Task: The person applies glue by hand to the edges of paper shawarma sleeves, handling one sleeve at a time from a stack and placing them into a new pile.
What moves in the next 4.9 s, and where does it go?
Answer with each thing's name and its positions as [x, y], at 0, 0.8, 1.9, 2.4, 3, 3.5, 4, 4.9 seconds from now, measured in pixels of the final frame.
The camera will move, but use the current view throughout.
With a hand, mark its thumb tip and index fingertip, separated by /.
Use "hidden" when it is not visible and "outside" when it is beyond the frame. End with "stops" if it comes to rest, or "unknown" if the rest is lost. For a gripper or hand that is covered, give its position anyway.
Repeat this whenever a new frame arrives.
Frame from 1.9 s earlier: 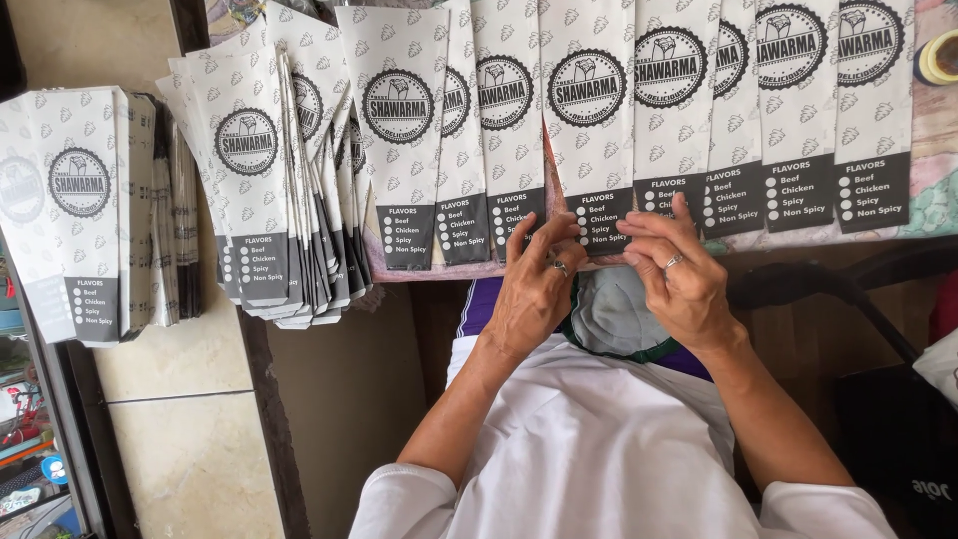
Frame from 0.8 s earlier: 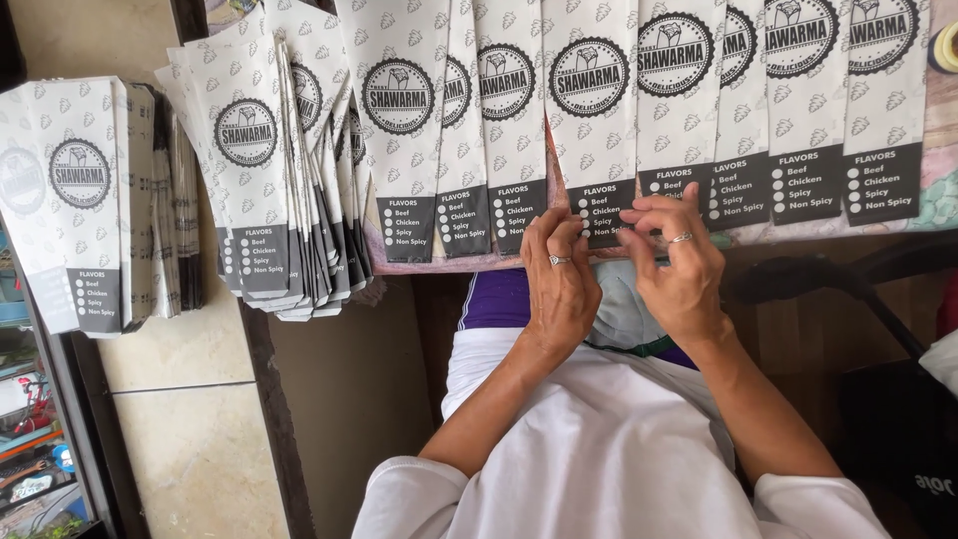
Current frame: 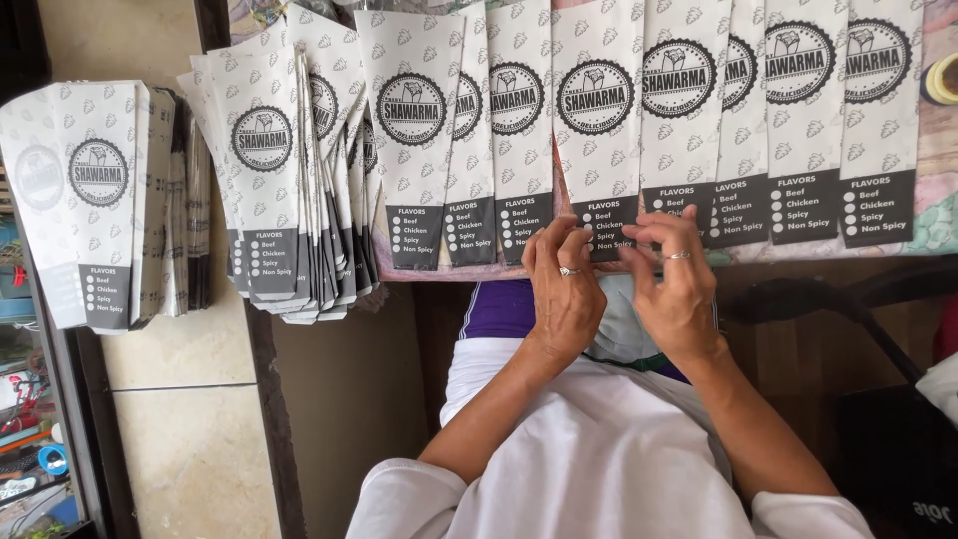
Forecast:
printed paper shawarma sleeve: [599, 127] [639, 126] [637, 118] stops
printed paper shawarma sleeve: [519, 127] [520, 133] [546, 131] [546, 132] [545, 133] [542, 132] [542, 133] [554, 134]
left hand: [582, 245]/[587, 234] [570, 249]/[548, 223] [536, 269]/[540, 262] [538, 257]/[534, 262] [521, 256]/[532, 249] [539, 249]/[533, 238] [567, 245]/[532, 229] [529, 235]/[505, 209]
right hand: [621, 244]/[639, 238] [623, 246]/[616, 239] [576, 265]/[576, 263] [569, 250]/[581, 260] [573, 248]/[574, 239] [565, 248]/[571, 238] [570, 249]/[576, 238] [572, 254]/[556, 240]

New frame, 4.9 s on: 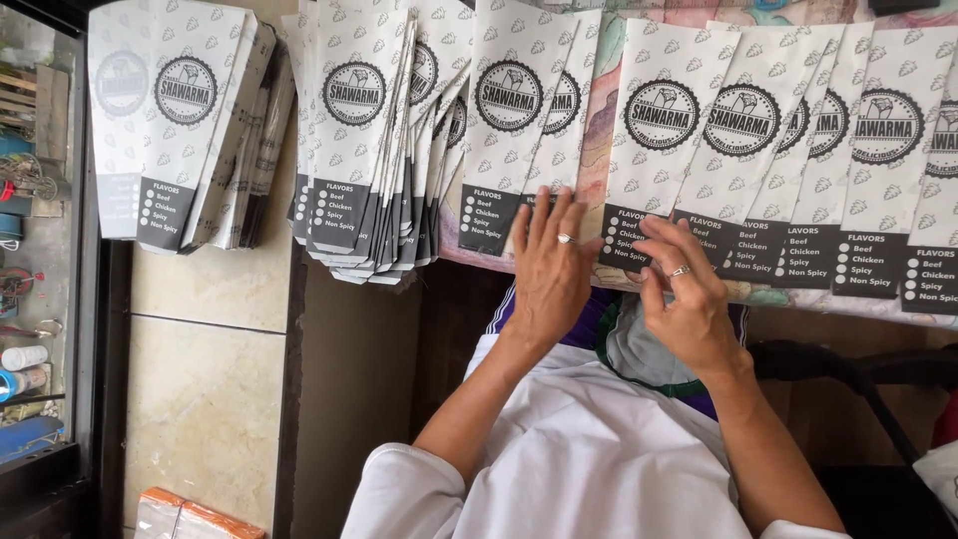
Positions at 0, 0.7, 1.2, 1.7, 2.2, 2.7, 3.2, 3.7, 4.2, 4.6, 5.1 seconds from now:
printed paper shawarma sleeve: [558, 132] [591, 135] stops
printed paper shawarma sleeve: [504, 127] [526, 130] stops
left hand: [602, 237]/[584, 208] [571, 268]/[575, 241] [559, 269]/[571, 270] [563, 264]/[560, 260] [568, 260]/[559, 265] [569, 263]/[560, 243] [596, 255]/[564, 236] [561, 247]/[556, 238] [567, 250]/[546, 237] [552, 251]/[554, 238] [499, 264]/[500, 242]
right hand: [644, 264]/[634, 246] [589, 267]/[588, 250] [596, 272]/[596, 276] [598, 269]/[599, 271] [599, 258]/[606, 267] [583, 257]/[601, 250] [598, 259]/[606, 254] [596, 259]/[610, 253] [597, 261]/[608, 253] [599, 261]/[606, 252] [517, 266]/[520, 253]

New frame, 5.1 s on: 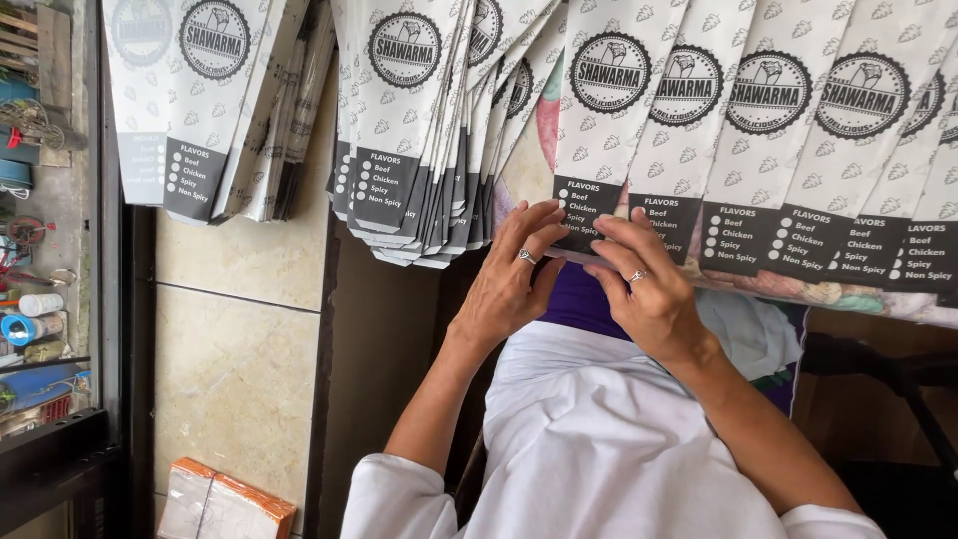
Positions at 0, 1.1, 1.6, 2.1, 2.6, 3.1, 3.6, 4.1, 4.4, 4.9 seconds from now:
printed paper shawarma sleeve: [602, 108] [599, 110] [598, 110] [599, 110] [598, 106] [599, 106] [597, 113] [603, 113] [603, 107] [657, 113]
bunch of paper shawarma sleeves: [928, 150] [928, 150] [928, 150] [928, 150] [928, 150] [928, 150] [928, 150] [928, 150] [928, 150] [816, 141]
left hand: [562, 252]/[569, 229] [558, 233]/[540, 232] [551, 230]/[546, 220] [547, 226]/[528, 211] [579, 232]/[537, 206] [546, 225]/[533, 203] [553, 228]/[536, 209] [552, 229]/[552, 218] [579, 222]/[575, 203] [725, 226]/[689, 141]
right hand: [585, 256]/[591, 243] [591, 237]/[608, 248] [594, 237]/[602, 233] [596, 238]/[602, 233] [593, 237]/[604, 233] [583, 234]/[603, 231] [593, 239]/[605, 240] [604, 240]/[614, 236] [890, 218]/outside [939, 242]/outside

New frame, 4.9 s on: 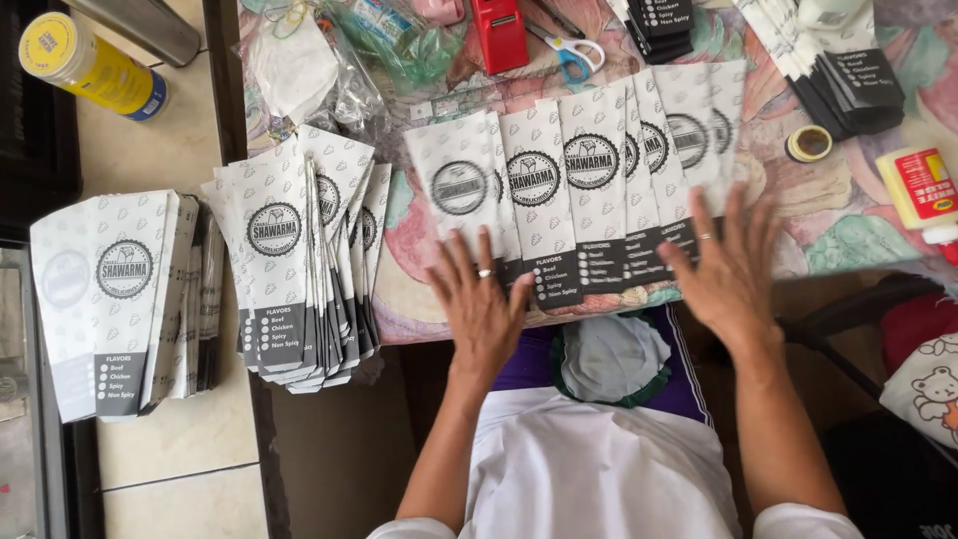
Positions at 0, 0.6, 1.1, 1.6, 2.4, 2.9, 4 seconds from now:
left hand: [531, 276]/[480, 228] [611, 354]/[595, 319] [609, 376]/[602, 366] [599, 374]/[608, 370] [564, 376]/[573, 379] [539, 375]/[548, 377] [581, 226]/[542, 197]
right hand: [661, 240]/[700, 184] [670, 335]/[666, 306] [623, 372]/[632, 363] [645, 376]/[653, 369] [630, 375]/[630, 374] [616, 379]/[628, 378] [586, 199]/[630, 160]

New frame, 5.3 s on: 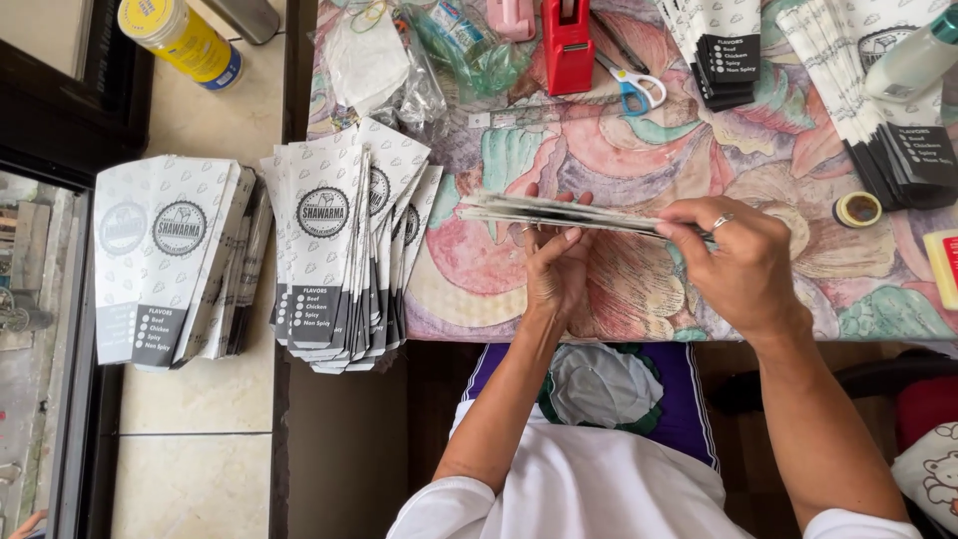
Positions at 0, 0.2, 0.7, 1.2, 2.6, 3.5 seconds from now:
bunch of paper shawarma sleeves: [584, 219] [589, 225] [583, 234] [603, 224] [605, 259] [618, 255]
left hand: [577, 232]/[536, 187] [576, 232]/[533, 190] [619, 253]/[577, 189] [545, 263]/[493, 202] [553, 268]/[514, 225] [549, 269]/[517, 230]
right hand: [660, 221]/[668, 213] [665, 257]/[685, 175] [647, 248]/[694, 200] [684, 253]/[722, 210] [753, 239]/[763, 229] [732, 263]/[765, 228]

